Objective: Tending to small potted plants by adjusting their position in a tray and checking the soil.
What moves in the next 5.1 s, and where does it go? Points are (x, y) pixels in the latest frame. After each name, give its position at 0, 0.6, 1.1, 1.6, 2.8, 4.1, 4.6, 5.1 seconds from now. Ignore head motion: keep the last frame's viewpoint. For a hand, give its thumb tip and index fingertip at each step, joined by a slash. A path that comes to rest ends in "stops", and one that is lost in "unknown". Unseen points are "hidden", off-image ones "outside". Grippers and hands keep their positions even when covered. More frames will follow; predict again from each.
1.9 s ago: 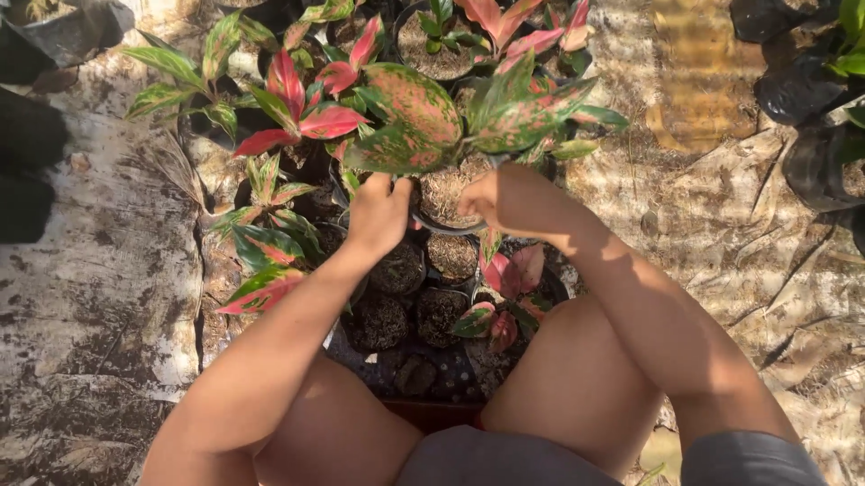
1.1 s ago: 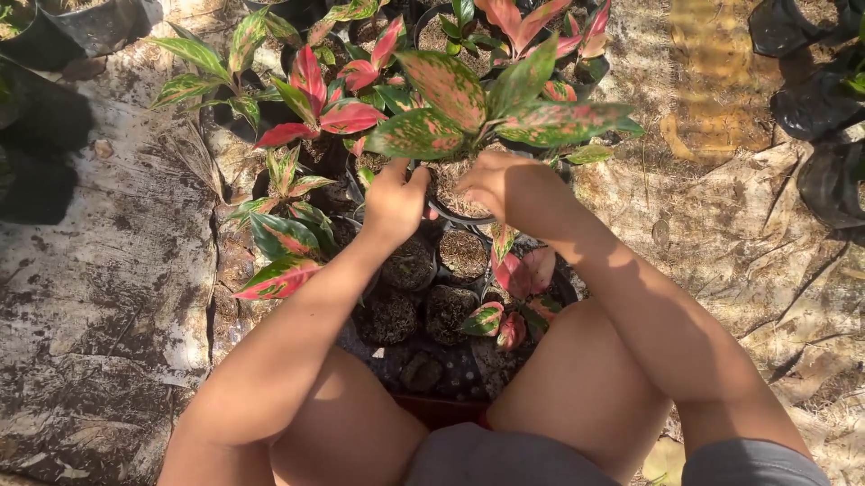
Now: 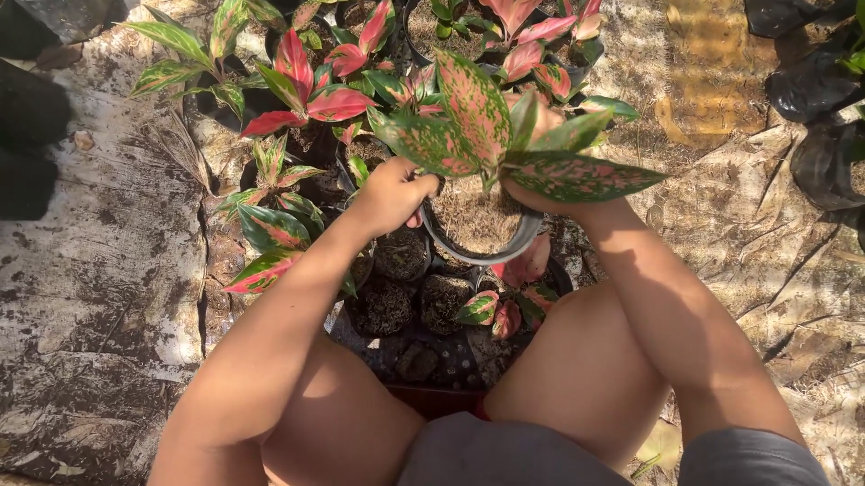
black pot with broad pink-speckled green leaves: (481, 212) (480, 205) (485, 202) (490, 207) (600, 121) (549, 208) (549, 216) (549, 216)
left hand: (424, 190)/(431, 195) (428, 189)/(438, 174) (440, 193)/(450, 184) (437, 196)/(449, 190) (458, 159)/(468, 145) (424, 205)/(428, 200) (415, 204)/(418, 202) (405, 210)/(411, 206)
right hand: (538, 124)/(501, 123) (541, 178)/(526, 147) (543, 194)/(516, 196) (530, 188)/(538, 198) (638, 139)/(633, 134) (535, 227)/(538, 238) (504, 225)/(510, 235) (496, 211)/(500, 215)

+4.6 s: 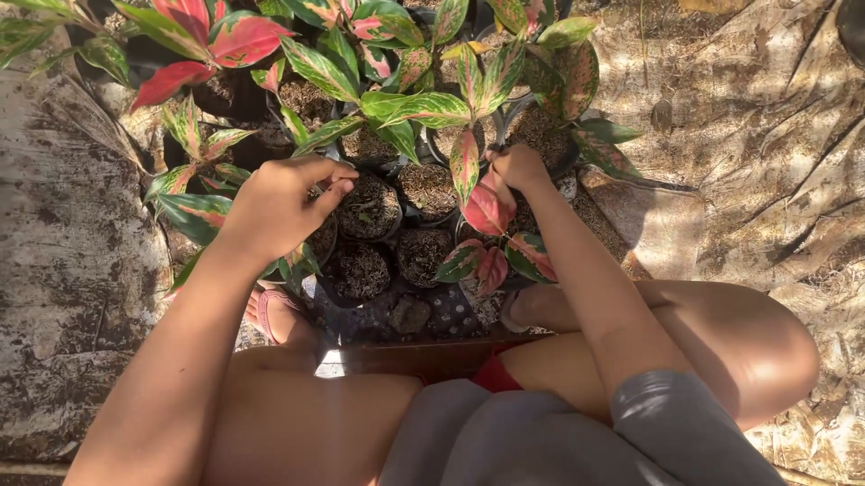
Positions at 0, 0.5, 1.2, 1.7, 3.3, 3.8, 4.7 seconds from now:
black pot with pink-veined light green leaves: (461, 135) (452, 125) (389, 165) (390, 197) (389, 182) (392, 206) (411, 185)
left hand: (344, 187)/(350, 181) (336, 194)/(345, 185) (329, 168)/(350, 176) (306, 169)/(324, 189) (288, 145)/(316, 136) (324, 150)/(309, 225) (323, 177)/(342, 170)
right hand: (489, 161)/(499, 169) (477, 146)/(483, 149) (464, 126)/(431, 100) (424, 168)/(396, 75) (413, 112)/(444, 65) (414, 114)/(423, 95) (429, 137)/(438, 104)

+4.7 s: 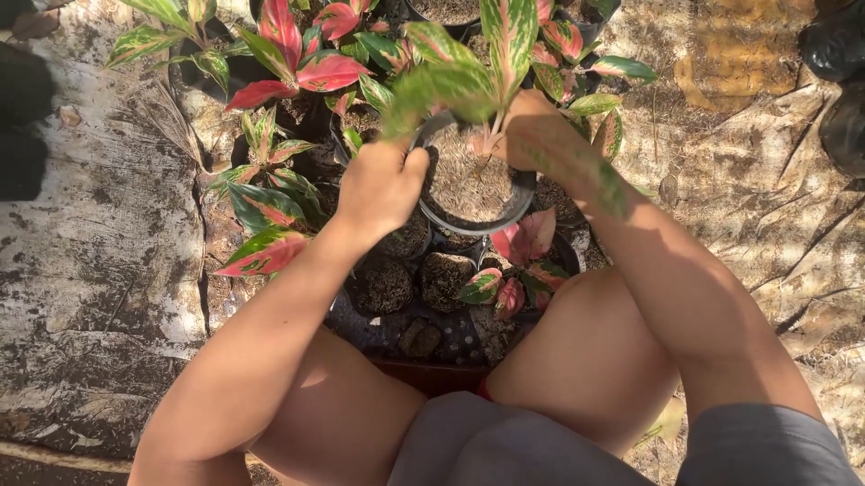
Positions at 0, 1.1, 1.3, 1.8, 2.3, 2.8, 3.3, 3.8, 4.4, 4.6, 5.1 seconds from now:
black pot with pink-veined light green leaves: (472, 177) (458, 163) (462, 162) (466, 169) (458, 153) (445, 118) (437, 119) (439, 117) (495, 131) (501, 148) (486, 175)
left hand: (414, 157)/(421, 159) (406, 135)/(406, 156) (410, 128)/(413, 136) (424, 138)/(416, 150) (420, 127)/(401, 149) (391, 133)/(404, 133) (400, 125)/(410, 112) (400, 137)/(410, 117) (414, 174)/(431, 145) (402, 177)/(427, 168) (405, 206)/(411, 186)
right hand: (481, 151)/(491, 128) (485, 123)/(513, 98) (492, 128)/(516, 118) (475, 120)/(471, 99) (482, 147)/(476, 86) (484, 102)/(479, 80) (485, 125)/(456, 123) (485, 113)/(469, 92) (521, 143)/(522, 144) (524, 167)/(526, 170) (498, 186)/(513, 191)

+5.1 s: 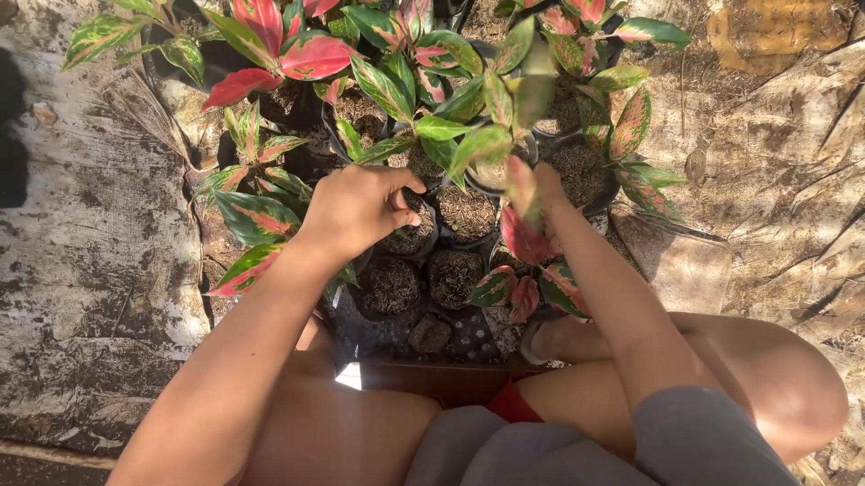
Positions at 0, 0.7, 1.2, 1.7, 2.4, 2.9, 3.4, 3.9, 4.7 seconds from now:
black pot with pink-veined light green leaves: (500, 161) (514, 182) stops
black pot with sparse narrow mottled leaves: (553, 112) (554, 114) (548, 119) (528, 54) (444, 148) (453, 182) (401, 179) (377, 196) (399, 193)
left hand: (410, 220)/(416, 196) (398, 195)/(428, 182) (403, 200)/(417, 192) (418, 189)/(432, 177) (380, 163)/(388, 154) (382, 230)/(368, 184) (390, 239)/(389, 235) (386, 252)/(366, 239) (397, 256)/(368, 240)
right hand: (513, 171)/(530, 176) (537, 129)/(531, 130) (516, 118)/(519, 126) (560, 52)/(572, 58) (550, 143)/(557, 127) (530, 158)/(510, 138) (566, 127)/(554, 132) (533, 183)/(536, 198) (528, 163)/(475, 95)

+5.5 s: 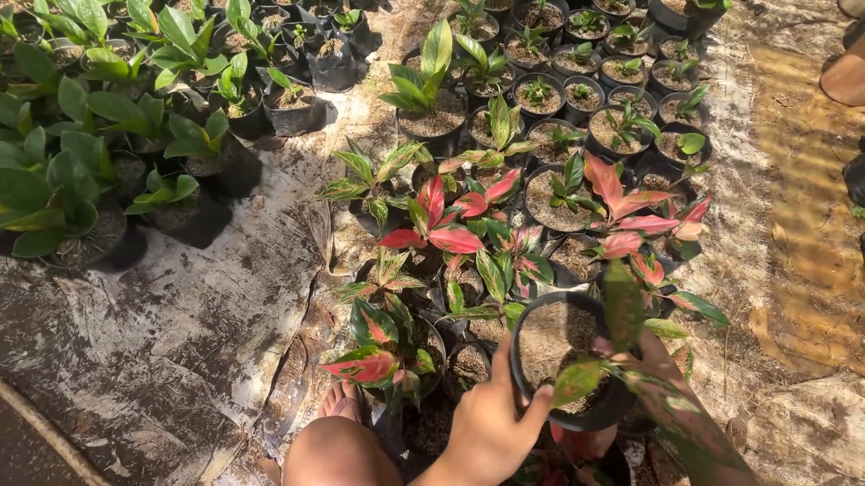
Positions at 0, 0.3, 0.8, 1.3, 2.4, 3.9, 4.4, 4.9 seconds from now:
black pot with sparse narrow mottled leaves: (573, 360) (571, 356) (583, 365) (581, 355) (611, 384) (623, 388) (622, 389) (620, 376)
left hand: (545, 392)/(509, 341) (548, 392)/(534, 367) (559, 397)/(539, 369) (558, 389)/(541, 359) (570, 415)/(558, 354) (585, 416)/(563, 368) (590, 415)/(567, 364) (581, 411)/(565, 358)
right hand: (598, 349)/(603, 327) (592, 366)/(604, 318) (607, 349)/(626, 324) (599, 371)/(623, 329) (591, 387)/(606, 360) (593, 409)/(606, 357) (613, 382)/(614, 366) (655, 403)/(633, 331)

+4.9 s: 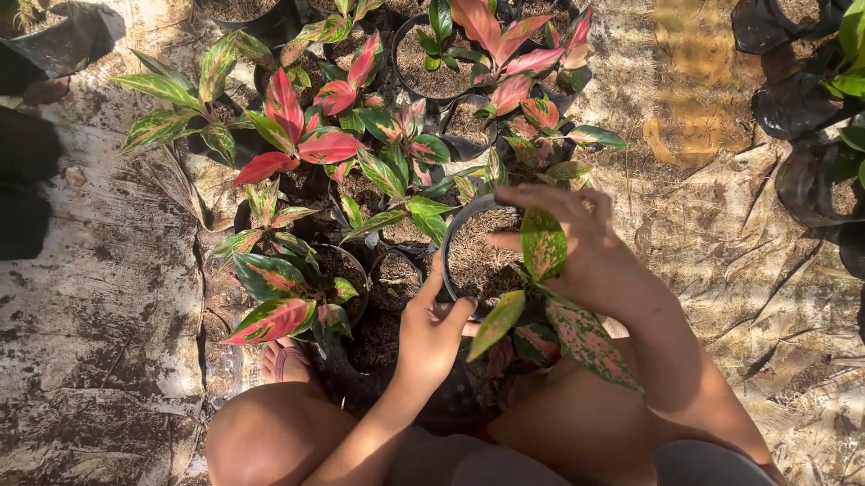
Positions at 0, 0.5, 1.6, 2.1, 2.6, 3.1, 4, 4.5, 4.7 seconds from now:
black pot with sparse narrow mottled leaves: (497, 252) (478, 247) (484, 260) (473, 247) (478, 251) (471, 245) stops
left hand: (469, 302)/(443, 249) (455, 294)/(425, 250) (463, 297)/(429, 260) (452, 293)/(418, 250) stops
right hand: (534, 269)/(493, 202) (524, 249)/(513, 212) (492, 291)/(444, 269) (522, 277)/(503, 250) (476, 265)/(504, 213) (484, 274)/(488, 256) (509, 275)/(497, 243) (510, 233)/(518, 212) (517, 262)/(510, 236)

